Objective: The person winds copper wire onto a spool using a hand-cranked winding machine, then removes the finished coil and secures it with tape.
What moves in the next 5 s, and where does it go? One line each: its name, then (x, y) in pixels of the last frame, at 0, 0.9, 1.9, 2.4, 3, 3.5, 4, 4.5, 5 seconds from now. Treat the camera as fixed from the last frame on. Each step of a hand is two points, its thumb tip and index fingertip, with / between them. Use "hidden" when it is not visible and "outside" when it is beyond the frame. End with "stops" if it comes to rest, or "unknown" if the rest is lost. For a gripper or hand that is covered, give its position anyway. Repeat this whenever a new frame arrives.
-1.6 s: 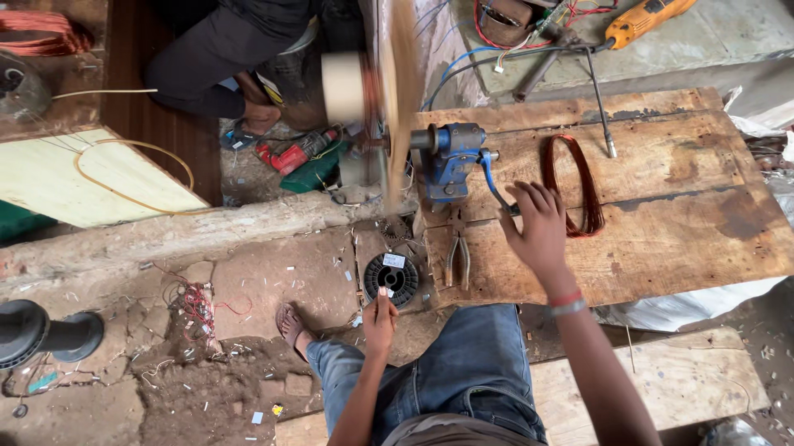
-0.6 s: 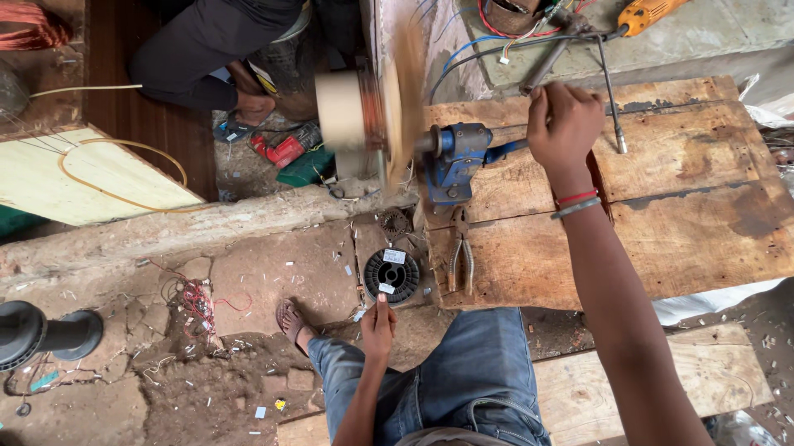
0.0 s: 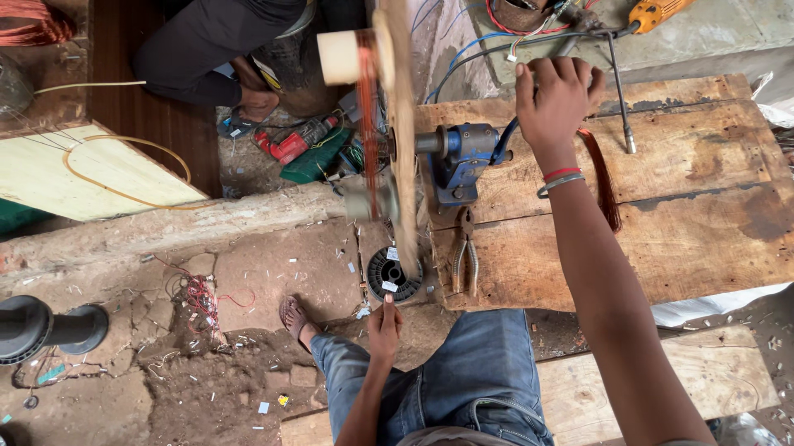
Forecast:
blue crank handle with black grip: (510, 129) (497, 119) (492, 186) (504, 206) (526, 191) (524, 156) (515, 129) (499, 127) (501, 165)
wooden winding former with two pegs: (397, 134) (399, 127) (405, 168) (395, 156) (402, 156) (405, 167) (404, 126) (422, 161) (402, 130)
copper wire winding: (368, 128) (374, 109) (378, 171) (368, 144) (372, 153) (374, 162) (377, 116) (382, 165) (373, 118)
right hand: (526, 69)/(531, 72) (501, 144)/(501, 96) (482, 209)/(503, 194) (496, 228)/(518, 228) (527, 206)/(550, 200) (534, 146)/(560, 142) (526, 105)/(539, 80) (505, 103)/(505, 85) (500, 158)/(502, 134)

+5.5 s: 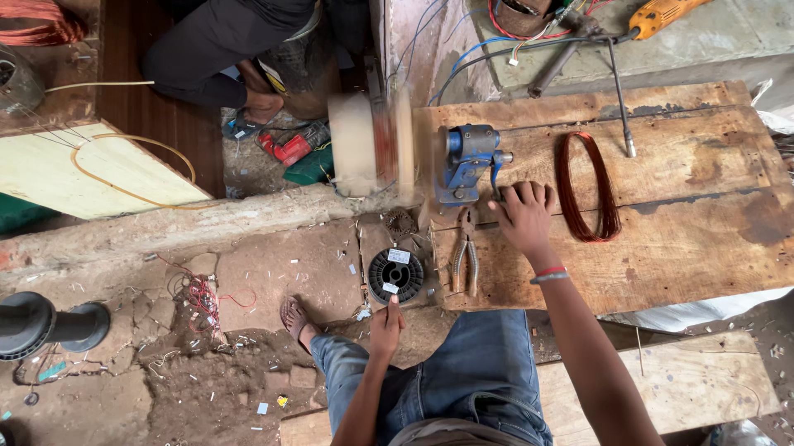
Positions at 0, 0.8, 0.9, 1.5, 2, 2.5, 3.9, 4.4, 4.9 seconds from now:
blue crank handle with black grip: (495, 180) (527, 176) (530, 165) (519, 122) (503, 118) (504, 156) (529, 159) (519, 121) (501, 122)
wooden winding former with two pegs: (409, 149) (410, 159) (407, 149) (406, 132) (410, 150) (428, 150) (412, 129) (403, 138) (412, 140)
copper wire winding: (383, 145) (386, 162) (380, 141) (379, 119) (381, 154) (388, 144) (381, 127) (374, 129) (387, 138)
right hand: (493, 203)/(507, 195) (563, 176)/(551, 170) (569, 157)/(559, 150) (552, 107)/(547, 81) (515, 128)/(515, 86) (500, 171)/(505, 147) (555, 136)/(559, 140) (533, 86)/(541, 78) (507, 127)/(509, 90)

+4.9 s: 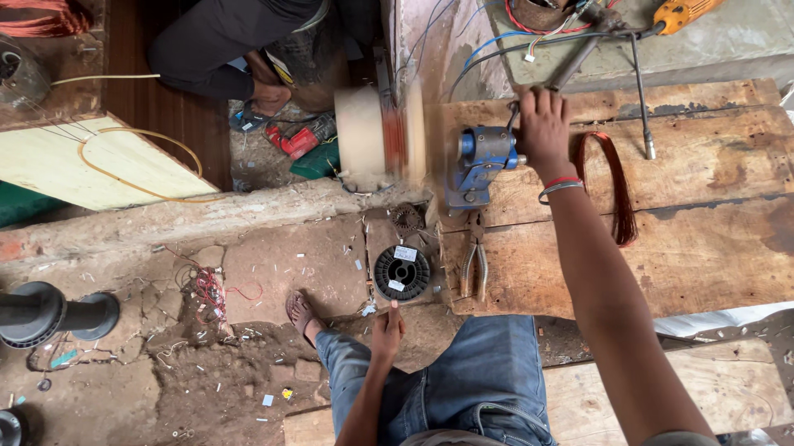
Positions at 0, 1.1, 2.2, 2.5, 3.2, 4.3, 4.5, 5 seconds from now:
blue crank handle with black grip: (512, 120) (518, 202) (526, 119) (517, 117) (509, 171) (537, 168) (541, 149) (524, 119)
wooden winding former with two pegs: (419, 136) (419, 134) (424, 128) (416, 153) (437, 169) (425, 165) (418, 128) (414, 135)
copper wire winding: (393, 134) (386, 127) (388, 127) (385, 152) (393, 168) (386, 150) (393, 124) (382, 139)
right hand: (518, 125)/(522, 87) (536, 220)/(538, 218) (521, 95)/(546, 67) (496, 119)/(539, 60) (490, 196)/(513, 170) (571, 150)/(562, 146) (575, 122)/(563, 119) (539, 92)/(535, 69)

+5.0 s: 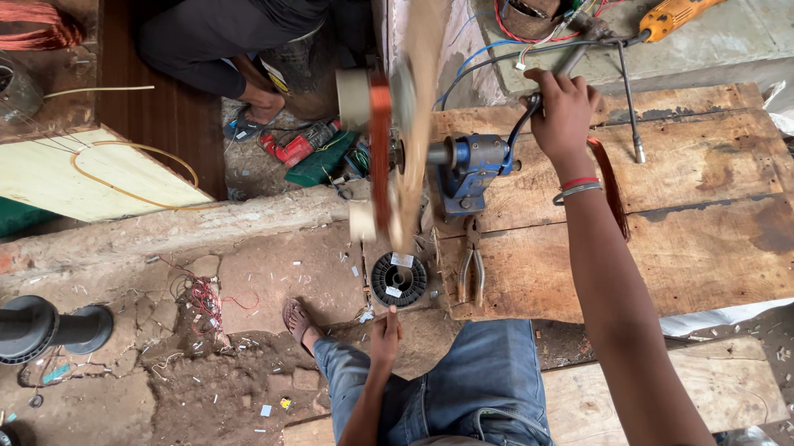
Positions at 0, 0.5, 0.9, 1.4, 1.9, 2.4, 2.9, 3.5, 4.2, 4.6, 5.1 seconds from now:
blue crank handle with black grip: (520, 125) (508, 142) (506, 173) (508, 205) (528, 191) (531, 148) (512, 127) (507, 171) (512, 210) (528, 186) (526, 138)
wooden winding former with two pegs: (412, 142) (426, 180) (417, 153) (414, 150) (408, 160) (431, 166) (407, 146) (421, 178) (418, 151) (400, 134) (412, 149)
copper wire winding: (380, 146) (387, 173) (394, 153) (389, 150) (378, 163) (388, 169) (376, 143) (383, 172) (383, 146) (372, 121) (387, 149)
left hand: (392, 307)/(398, 336) (400, 308)/(408, 324) (392, 304)/(404, 323) stops
right hand: (534, 99)/(529, 77) (510, 143)/(503, 109) (491, 189)/(505, 181) (519, 223)/(519, 215) (558, 196)/(548, 181) (568, 115)/(553, 106) (516, 119)/(529, 66) (494, 182)/(499, 150) (524, 229)/(530, 224) (562, 182)/(549, 173) (558, 117)/(550, 89)

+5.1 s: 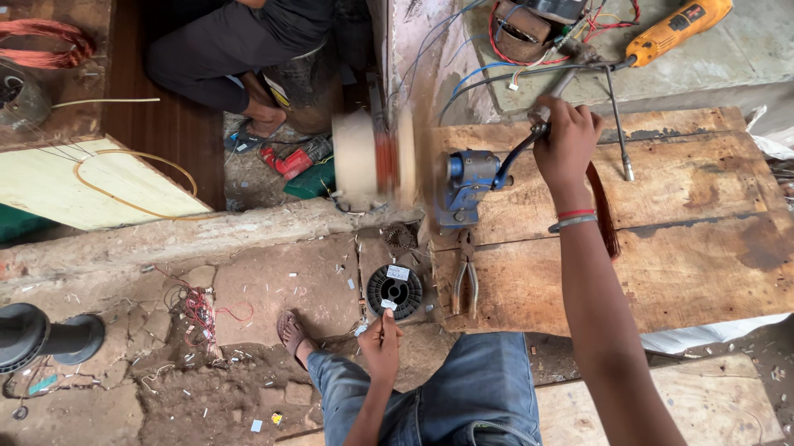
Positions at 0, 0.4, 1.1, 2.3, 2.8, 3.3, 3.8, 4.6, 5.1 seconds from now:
blue crank handle with black grip: (519, 149) (498, 142) (493, 198) (515, 149) (501, 155) (492, 199) (515, 217) (518, 149) (501, 151)
wooden winding former with two pegs: (409, 159) (407, 178) (409, 170) (405, 155) (417, 185) (407, 174) (414, 184) (415, 176) (410, 153)
copper wire winding: (385, 159) (377, 178) (385, 172) (377, 149) (383, 180) (377, 177) (388, 184) (391, 177) (384, 141)
right hand: (548, 129)/(541, 103) (512, 142)/(514, 97) (486, 222)/(503, 203) (537, 116)/(538, 104) (500, 154)/(498, 132) (487, 227)/(500, 208) (533, 235)/(535, 233) (531, 124)/(542, 105) (495, 147)/(511, 116)

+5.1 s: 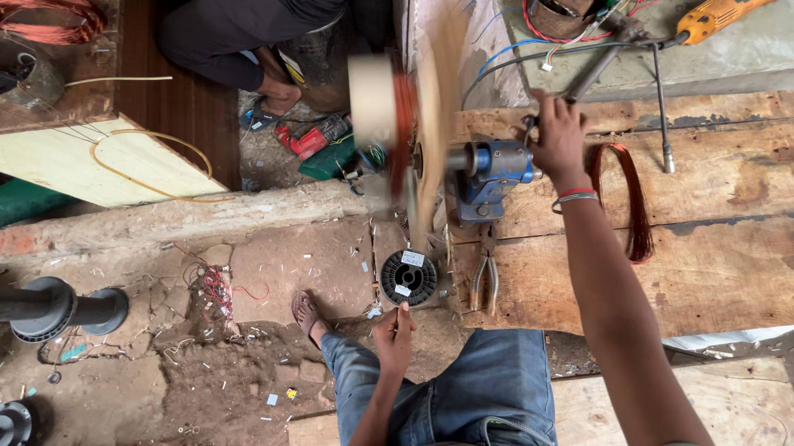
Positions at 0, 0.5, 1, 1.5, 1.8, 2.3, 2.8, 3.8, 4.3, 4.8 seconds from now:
blue crank handle with black grip: (527, 138) (521, 185) (535, 210) (552, 168) (540, 138) (532, 162) (520, 193) (555, 299) hidden hidden
wooden winding former with two pegs: (431, 136) (448, 151) (430, 176) (434, 140) (427, 164) (433, 167) (428, 178) (428, 201) (381, 197) (371, 199)
copper wire winding: (403, 124) (404, 154) (404, 177) (408, 136) (396, 152) (401, 170) (400, 176) (407, 203) hidden hidden
left hand: (404, 305)/(410, 328) (401, 306)/(408, 327) (399, 306)/(408, 327) (397, 305)/(408, 321) (402, 303)/(411, 324) (398, 317)/(420, 341) (394, 276)/(395, 306) (420, 226)/(419, 193) (380, 197)/(382, 169) (376, 197)/(378, 174)
right hand: (521, 132)/(540, 100) (508, 210)/(528, 187) (550, 229)/(552, 222) (579, 136)/(577, 126) (543, 109)/(569, 65) (509, 154)/(520, 111) (495, 231)/(524, 195) (457, 203)/(463, 174) (407, 201)/(398, 175) (398, 198)/(400, 195)

